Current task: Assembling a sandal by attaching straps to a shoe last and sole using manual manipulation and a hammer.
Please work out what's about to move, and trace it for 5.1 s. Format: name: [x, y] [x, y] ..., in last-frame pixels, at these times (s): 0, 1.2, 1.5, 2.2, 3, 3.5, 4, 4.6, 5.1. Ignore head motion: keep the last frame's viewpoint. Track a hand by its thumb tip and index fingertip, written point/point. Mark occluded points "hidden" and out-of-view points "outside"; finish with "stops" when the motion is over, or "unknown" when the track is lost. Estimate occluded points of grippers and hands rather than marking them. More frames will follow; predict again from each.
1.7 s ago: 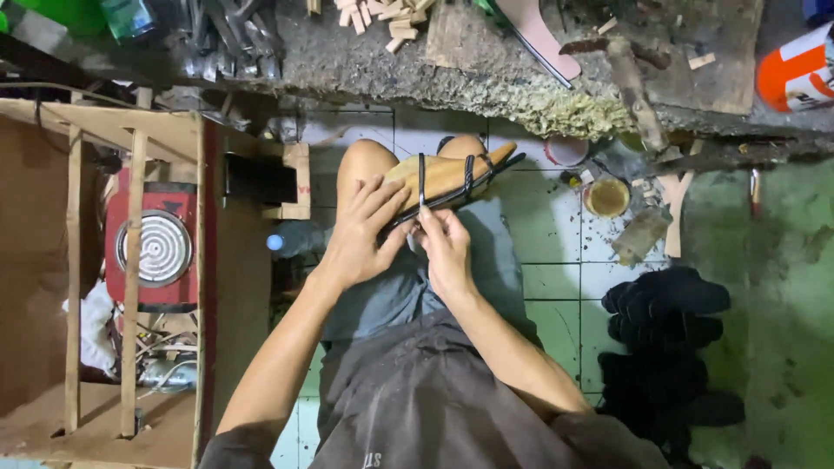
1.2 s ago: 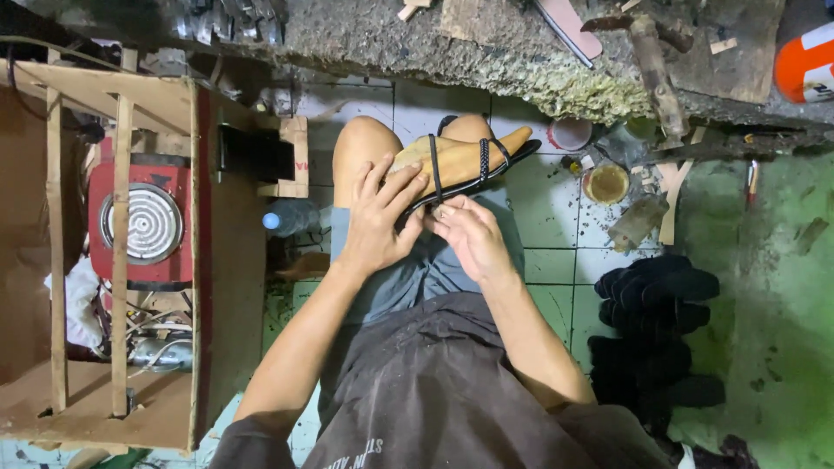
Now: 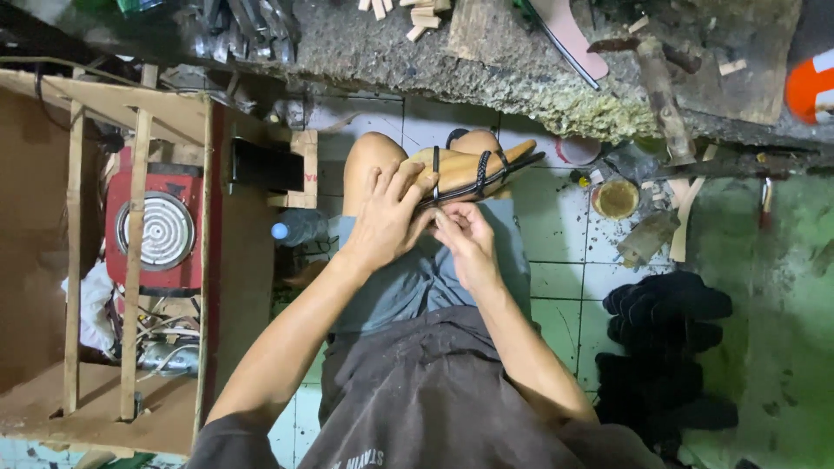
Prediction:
wooden shoe last with black-strapped sandal: [452, 173] [445, 204] [447, 203] [450, 205] [448, 207] [440, 201] [432, 193] [428, 202] [427, 199]
wooden-handled hammer: [661, 94] [661, 94] [661, 94] [661, 94] [661, 94] [661, 94] [660, 62] [490, 233] [479, 237]
left hand: [436, 208]/[435, 179] [445, 227]/[452, 196] [445, 229]/[450, 183] [447, 234]/[454, 198] [444, 237]/[444, 201] [454, 222]/[441, 184] [440, 172]/[428, 154] [437, 175]/[429, 182] [427, 163]/[419, 180]
right hand: [439, 212]/[445, 206] [470, 232]/[458, 235] [458, 240]/[455, 248] [456, 248]/[454, 251] [456, 247]/[453, 252] [454, 234]/[453, 249] [650, 80]/[669, 74] [492, 245]/[495, 235] [489, 258]/[493, 265]

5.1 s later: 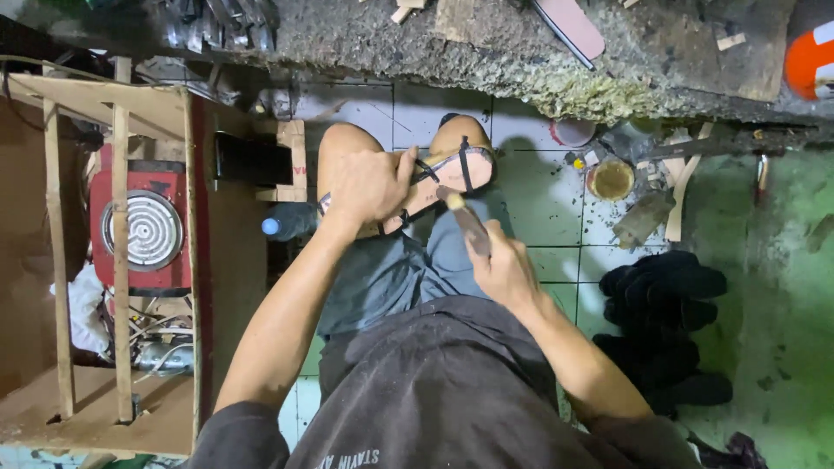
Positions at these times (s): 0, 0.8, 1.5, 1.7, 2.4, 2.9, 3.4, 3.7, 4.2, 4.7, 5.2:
wooden shoe last with black-strapped sandal: [417, 191] [421, 195] [397, 213] [384, 209] [469, 300] [476, 284] [476, 284] [476, 284] [476, 284] [447, 296] [400, 309]
wooden-handled hammer: [472, 228] [560, 119] [673, 66] stops
thin black strap: [564, 38] [564, 38] [564, 38] [564, 38] [564, 38] [537, 113] [511, 187] [529, 235] [508, 250] [476, 269] [409, 292]
left hand: [416, 153]/[409, 170] [428, 167]/[410, 164] [337, 235]/[300, 221] [367, 200]/[402, 183] [462, 284]/[491, 286] [441, 208]/[429, 182] [466, 189]/[475, 185] [486, 254]/[491, 256] [459, 250]/[450, 257] [421, 260]/[410, 269] [365, 281]/[361, 281]
right hand: [483, 249]/[487, 255] [550, 137]/[562, 150] [456, 252]/[473, 221] [438, 308]/[430, 263] [516, 161]/[512, 175] [506, 105]/[503, 107] [519, 247]/[503, 241] [537, 240]/[530, 236] [518, 276]/[511, 281] [491, 278]/[489, 279] [443, 281]/[439, 279]

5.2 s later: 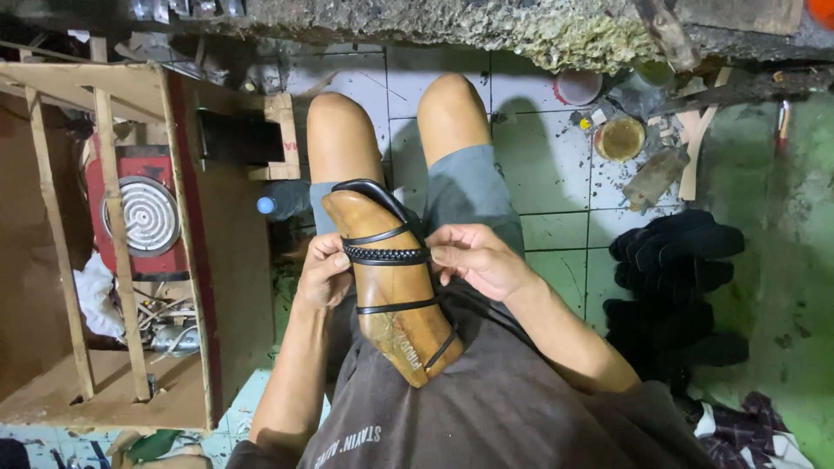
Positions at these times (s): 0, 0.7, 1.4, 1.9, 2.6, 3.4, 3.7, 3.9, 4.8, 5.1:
wooden shoe last with black-strapped sandal: [391, 283] [393, 286] [399, 305] [384, 165] [397, 186] [386, 173] [385, 152] [397, 147] [403, 136] [398, 135]
thin black strap: [388, 262] [393, 274] [390, 311] [390, 260] [389, 198] [375, 177] [384, 163] [393, 157] [409, 153] [409, 151]
left hand: [354, 256]/[351, 256] [357, 269]/[359, 261] [370, 302]/[337, 291] [386, 199]/[361, 165] [381, 202]/[367, 197] [359, 215]/[270, 171] [380, 204]/[378, 120] [388, 198]/[385, 122] [402, 167]/[413, 139] [412, 161]/[405, 130]
right hand: [435, 251]/[431, 250] [431, 265]/[425, 265] [440, 308]/[426, 278] [396, 152]/[398, 124] [411, 244]/[411, 267] [403, 195]/[406, 204] [412, 182]/[413, 193] [417, 181]/[416, 191] [422, 172]/[418, 179] [421, 168]/[416, 173]

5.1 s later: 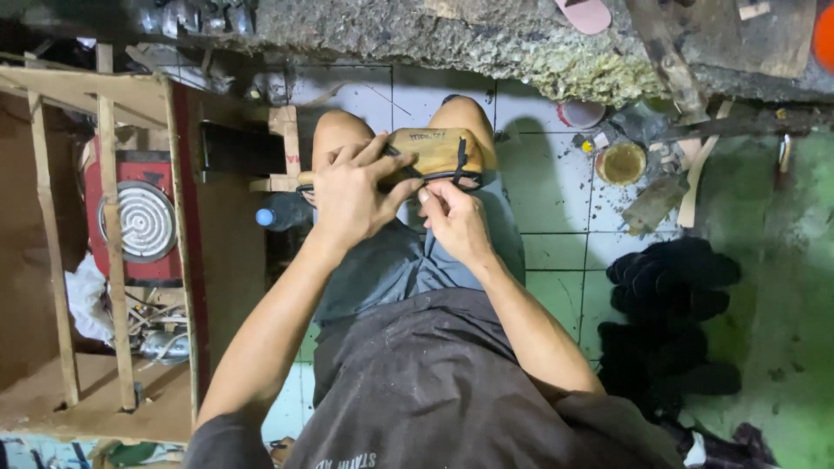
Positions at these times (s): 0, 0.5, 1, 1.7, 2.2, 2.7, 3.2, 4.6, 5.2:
wooden shoe last with black-strapped sandal: [407, 160] [405, 166] [402, 170] [403, 165] [404, 162] [403, 168] [359, 226] [411, 148] [407, 185]
wooden-handled hammer: [667, 59] [659, 14] [460, 211] [487, 244] [482, 242] [662, 31] [659, 42] stops
thin black strap: [417, 179] [416, 155] [419, 156] [411, 147] [412, 144] [403, 159] [344, 219] hidden hidden
left hand: [420, 186]/[414, 154] [402, 143]/[404, 129] [402, 148]/[402, 137] [396, 130]/[385, 146] [397, 130]/[384, 142] [425, 182]/[395, 145] [272, 196]/[250, 158] [431, 189]/[404, 132] outside
right hand: [427, 192]/[422, 196] [652, 36]/[674, 44] [460, 209]/[478, 208] [479, 211]/[468, 216] [462, 218]/[472, 218] [631, 49]/[670, 46] [421, 264]/[422, 243] [464, 259]/[467, 277] [429, 209]/[440, 171]

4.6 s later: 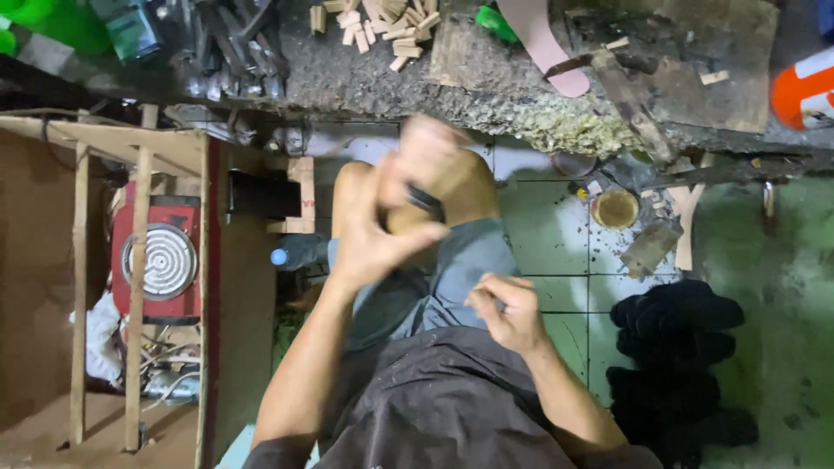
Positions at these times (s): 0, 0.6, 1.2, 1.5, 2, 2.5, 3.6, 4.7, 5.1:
wooden shoe last with black-strapped sandal: [420, 189] [416, 222] [416, 216] [417, 217] [407, 206] [406, 210] [414, 209] [418, 209] [424, 206]
wooden-handled hammer: [628, 102] [628, 102] [628, 102] [628, 102] [628, 102] [628, 102] [616, 82] [488, 246] [610, 291]
flat metal shank strip: hidden hidden hidden [238, 20] [393, 244] [377, 216] [404, 208] [406, 208] [417, 203]
left hand: [438, 224]/[414, 175] [275, 30]/[274, 19] outside [271, 39]/[275, 39] [363, 237]/[375, 242] [302, 208]/[340, 186] [356, 203]/[319, 177] [370, 205]/[330, 191] [372, 206]/[332, 193]
right hand: [468, 288]/[472, 306] [435, 243]/[446, 209] [434, 237]/[446, 204] [436, 238]/[450, 203] [412, 247]/[414, 245] [399, 215]/[403, 211] [595, 94]/[629, 81] [452, 280]/[461, 263] [515, 269]/[508, 264]

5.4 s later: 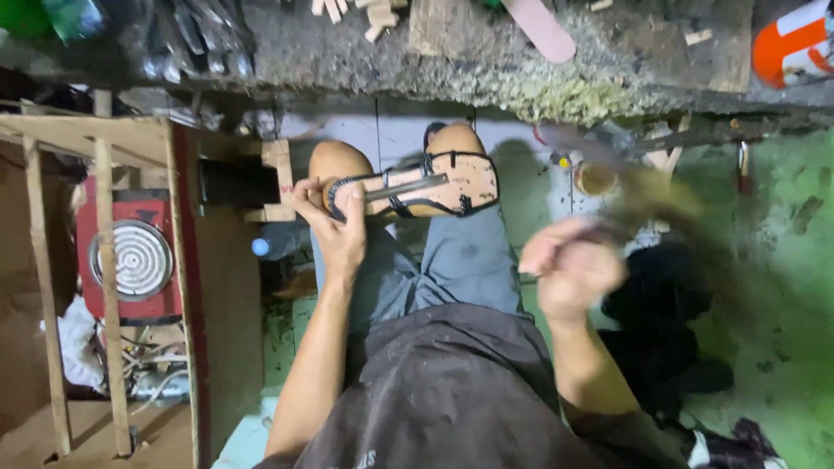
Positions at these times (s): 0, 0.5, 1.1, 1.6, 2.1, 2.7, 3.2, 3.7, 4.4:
wooden-handled hammer: [639, 221] [653, 54] [637, 66] stops
flat metal shank strip: [404, 188] [406, 193] [399, 193] [395, 192] [392, 194] [396, 194] [399, 192] [397, 200] [396, 203]
small wooden piece: hidden hidden hidden hidden hidden hidden [402, 11] [400, 189] [402, 193]
left hand: [357, 192]/[316, 183] [352, 197]/[314, 184] [348, 197]/[316, 185] [344, 197]/[316, 184] [343, 197]/[318, 186] [346, 197]/[322, 186] [349, 196]/[331, 179] [366, 202]/[376, 183] [391, 196]/[377, 189]
right hand: [578, 249]/[547, 252] [623, 72]/[647, 105] [371, 4]/outside outside outside [381, 7]/[373, 4] [408, 13]/[410, 17] [414, 187]/[407, 159] [409, 191]/[423, 172]

